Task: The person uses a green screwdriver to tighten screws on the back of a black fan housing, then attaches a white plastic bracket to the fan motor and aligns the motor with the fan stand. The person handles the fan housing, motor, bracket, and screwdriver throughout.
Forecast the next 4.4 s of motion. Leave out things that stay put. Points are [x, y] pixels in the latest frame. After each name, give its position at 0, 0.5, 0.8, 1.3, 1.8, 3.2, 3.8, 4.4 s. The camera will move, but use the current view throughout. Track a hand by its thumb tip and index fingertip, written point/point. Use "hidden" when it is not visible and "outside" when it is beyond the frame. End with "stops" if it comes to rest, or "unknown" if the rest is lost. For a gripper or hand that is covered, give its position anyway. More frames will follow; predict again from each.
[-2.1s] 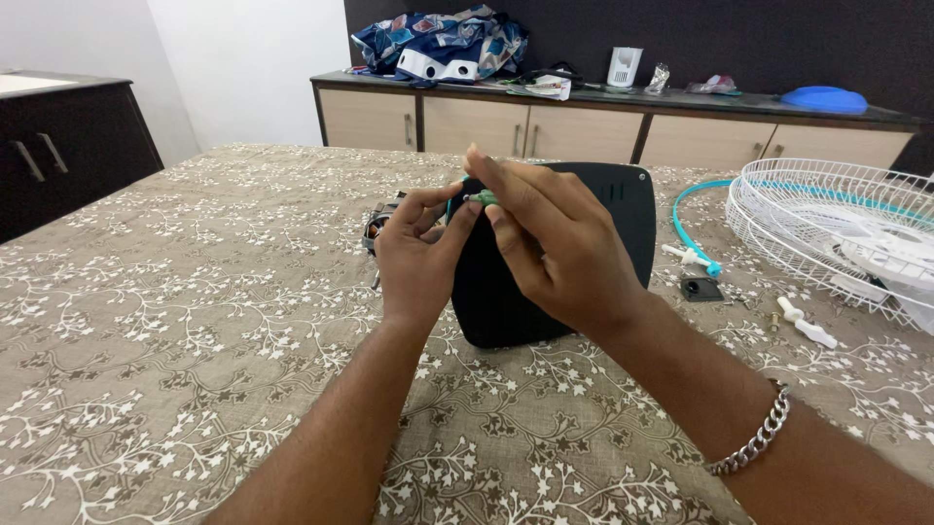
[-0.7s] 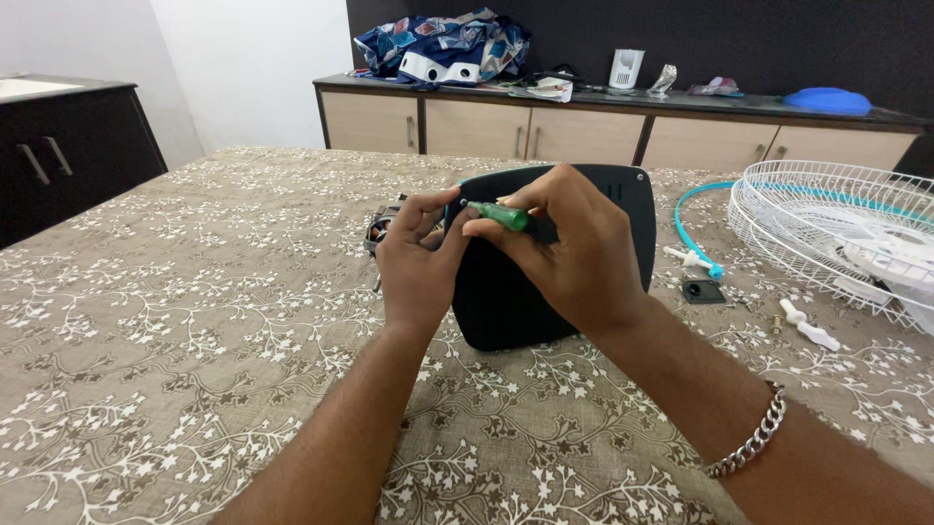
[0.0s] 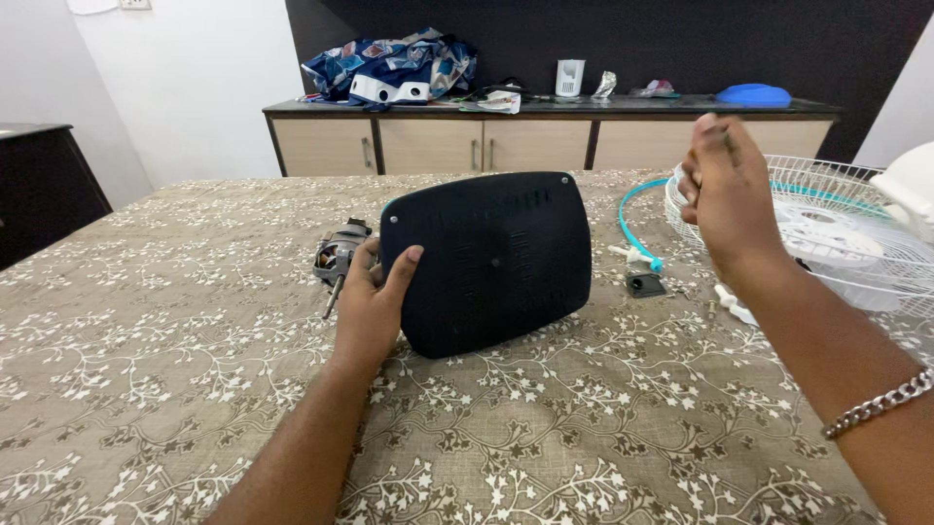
teal fan stand with black base plate: [492, 262] [493, 262] [512, 258] [520, 257] [520, 258] [512, 196] [496, 187] [440, 171]
green screwdriver: [721, 134] [694, 299] [721, 308] [739, 313] [713, 295] [545, 290] [547, 283] [583, 220]
small silver screw: [393, 219] [397, 212] [419, 204] [430, 199] [430, 201] [415, 192] [392, 195] [347, 219]
left hand: [414, 249]/[400, 237] [438, 283]/[421, 285] [460, 280]/[442, 279] [470, 299]/[450, 287] [461, 275]/[447, 275] [478, 263]/[473, 256] [462, 255]/[460, 244] [454, 254]/[462, 248]
right hand: [705, 113]/[694, 155] [679, 326]/[672, 309] [695, 333]/[696, 323] [722, 339]/[732, 336] [678, 307]/[681, 307] [510, 297]/[505, 299] [508, 285]/[508, 294] [572, 211]/[563, 219]

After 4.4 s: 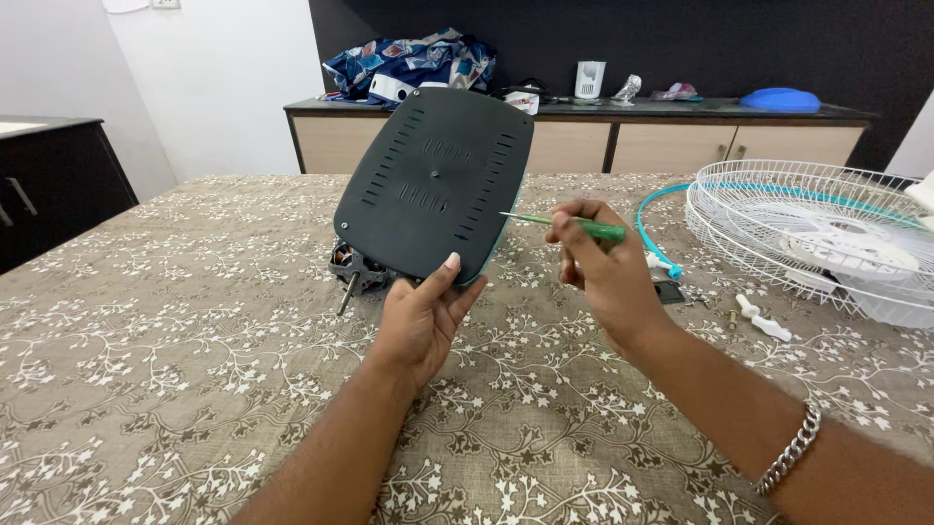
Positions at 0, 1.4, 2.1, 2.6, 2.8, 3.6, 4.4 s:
teal fan stand with black base plate: [435, 178] [500, 195] [498, 195] [499, 194] [503, 195] [502, 196] [477, 184]
green screwdriver: [575, 226] [522, 294] [524, 302] [523, 305] [525, 307] [577, 252] [549, 270]
small silver screw: [343, 225] [397, 204] [395, 204] [395, 202] [399, 202] [398, 202] [375, 206]
left hand: [449, 259]/[457, 254] [473, 268]/[471, 252] [473, 269]/[469, 255] [473, 269]/[465, 253] [474, 269]/[470, 256] [492, 284]/[469, 249] [478, 275]/[460, 244]
right hand: [564, 217]/[556, 225] [505, 311]/[500, 278] [511, 316]/[509, 296] [510, 319]/[514, 300] [508, 320]/[509, 286] [566, 219]/[544, 243] [520, 281]/[519, 270]

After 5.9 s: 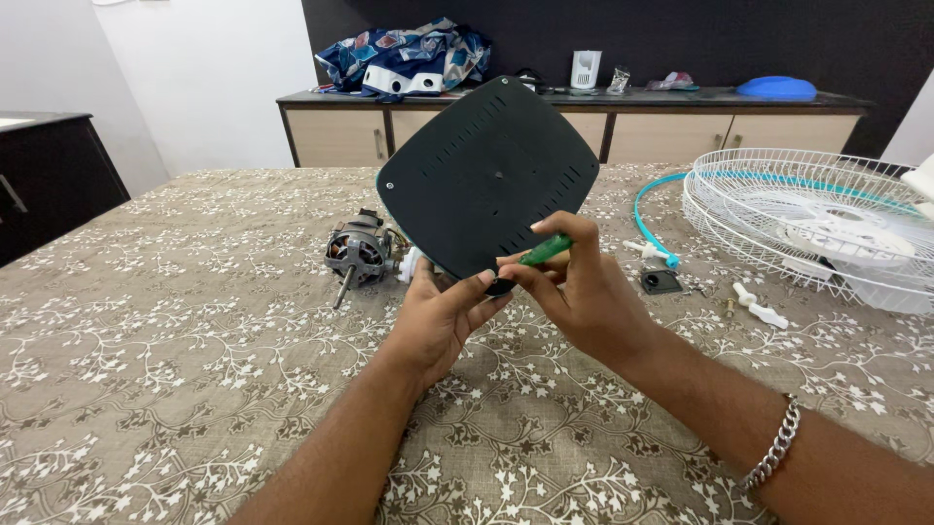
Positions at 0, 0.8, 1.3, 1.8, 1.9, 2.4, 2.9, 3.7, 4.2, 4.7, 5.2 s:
green screwdriver: [539, 254] [511, 269] [509, 269] [515, 264] [506, 267] [513, 263] [514, 260] [518, 265] [514, 267] [510, 271] [520, 263]
left hand: [484, 275]/[461, 239] [470, 272]/[456, 240] [469, 270]/[457, 238] [468, 269]/[454, 240] [468, 269]/[454, 237] [467, 271]/[457, 239] [469, 275]/[455, 239] [471, 274]/[457, 244] [468, 271]/[456, 242] stops
right hand: [514, 272]/[541, 225] [523, 257]/[503, 218] [517, 261]/[504, 226] [508, 279]/[492, 241] [523, 270]/[500, 240] [530, 259]/[506, 215] [514, 271]/[501, 229] [529, 264]/[508, 224] [531, 272]/[507, 218] [519, 285]/[502, 249] [516, 285]/[509, 242]

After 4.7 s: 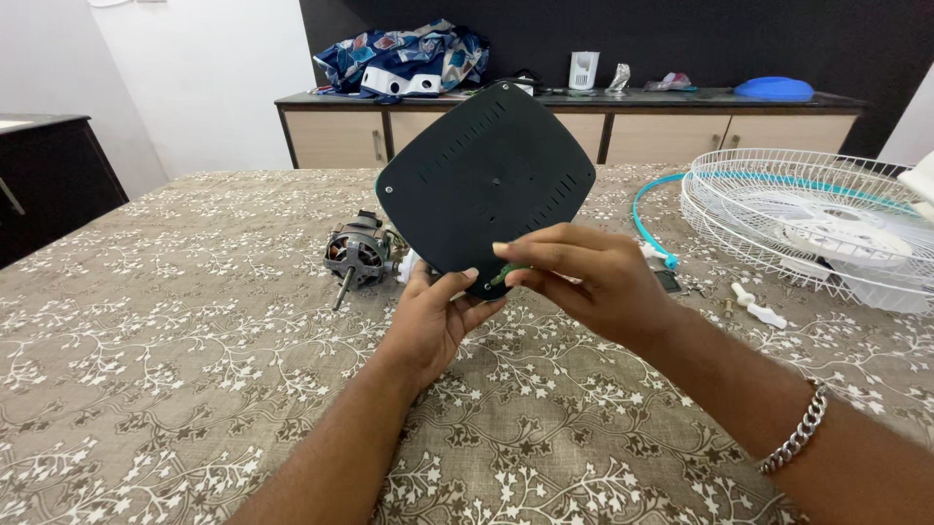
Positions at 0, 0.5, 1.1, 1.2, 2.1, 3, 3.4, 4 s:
teal fan stand with black base plate: [490, 184] [484, 179] [483, 180] [491, 182] [492, 182] [493, 185] [458, 175] [479, 194]
green screwdriver: [509, 271] [519, 264] [516, 267] [521, 258] [516, 268] [520, 274] [529, 282] [541, 291]
small silver screw: [487, 287] [483, 283] [482, 282] [489, 283] [487, 284] [486, 286] [469, 276] [486, 296]
small silver screw: [388, 190] [382, 190] [381, 193] [389, 188] [389, 187] [391, 189] [359, 197] [385, 208]
left hand: [468, 271]/[456, 245] [464, 267]/[456, 245] [464, 268]/[458, 242] [470, 270]/[464, 245] [469, 269]/[463, 246] [467, 273]/[461, 250] [450, 263]/[447, 244] [474, 282]/[451, 247]
right hand: [518, 286]/[501, 249] [516, 285]/[508, 242] [509, 289]/[499, 244] [516, 276]/[505, 213] [526, 279]/[523, 250] [520, 289]/[519, 259] [514, 298]/[532, 283] [526, 296]/[539, 294]

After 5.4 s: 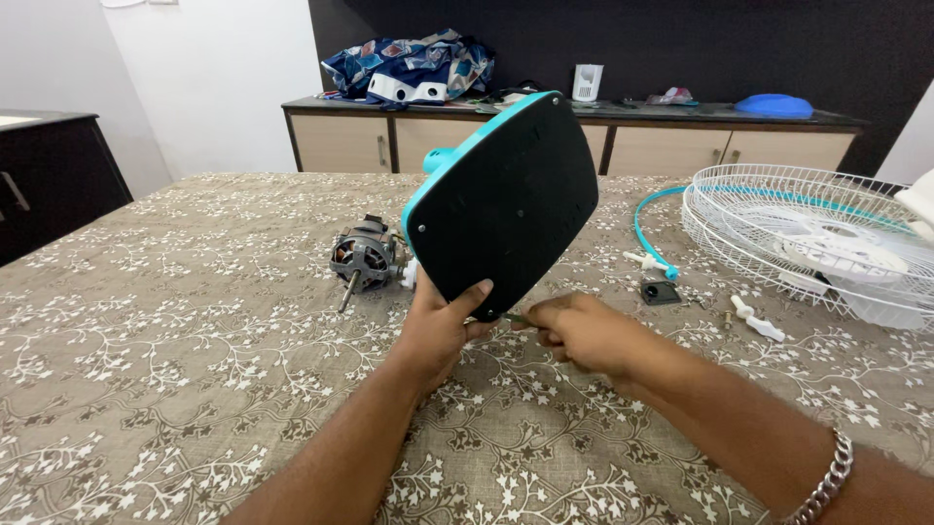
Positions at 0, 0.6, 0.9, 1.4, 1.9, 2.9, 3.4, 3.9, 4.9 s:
teal fan stand with black base plate: [509, 209] [489, 212] [501, 213] [493, 211] [496, 214] [500, 214] [512, 219] [512, 224] [511, 227]
green screwdriver: [520, 319] [515, 323] [511, 318] [519, 325] [541, 311] [530, 317] [513, 325] [521, 329] [507, 329]
left hand: [489, 285]/[454, 247] [479, 281]/[446, 256] [483, 285]/[450, 253] [483, 278]/[449, 251] [483, 279]/[449, 252] [485, 280]/[452, 253] [485, 284]/[460, 260] [490, 284]/[464, 271] [485, 284]/[462, 277]
right hand: [526, 311]/[513, 332] [524, 336]/[524, 332] [524, 329]/[539, 339] [511, 339]/[519, 358] [534, 319]/[539, 321] [530, 327]/[520, 312] [513, 330]/[504, 342] [532, 339]/[532, 338] [512, 338]/[524, 349]

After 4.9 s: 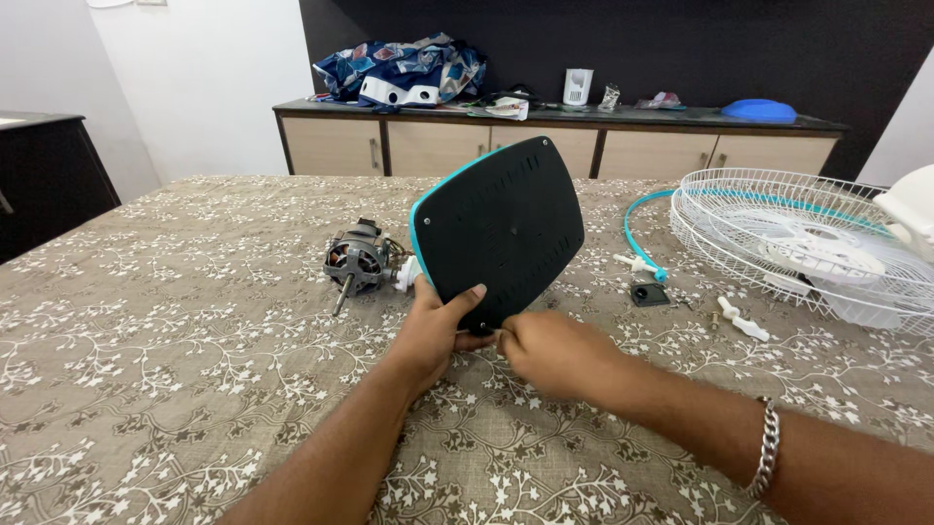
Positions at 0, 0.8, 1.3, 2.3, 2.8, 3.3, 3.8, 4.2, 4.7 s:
teal fan stand with black base plate: [504, 230] [507, 234] [505, 236] [498, 260] [474, 288] [443, 310] [268, 365] [175, 362] [177, 347]
green screwdriver: [499, 331] [499, 328] [535, 305] [607, 257] [605, 272] [578, 285] [545, 319] [542, 326] [538, 329]
small silver screw: [483, 325] [485, 324] [482, 326] [439, 340] [411, 378] [355, 385] hidden hidden hidden
small silver screw: [426, 220] [433, 216] [432, 217] [423, 209] [384, 238] [340, 239] [138, 247] [20, 244] hidden
left hand: [478, 287]/[455, 279] [481, 287]/[456, 281] [478, 285]/[452, 287] [447, 298]/[427, 269] [335, 246]/[393, 275] [344, 270]/[377, 285] [108, 257]/[193, 287] [6, 243]/[86, 278] [79, 105]/[34, 82]
right hand: [504, 340]/[516, 351] [518, 345]/[525, 345] [487, 330]/[487, 350] [610, 219]/[598, 238] [576, 269]/[582, 284] [576, 285]/[540, 292] [522, 326]/[529, 353] [515, 332]/[519, 353] [511, 335]/[526, 365]

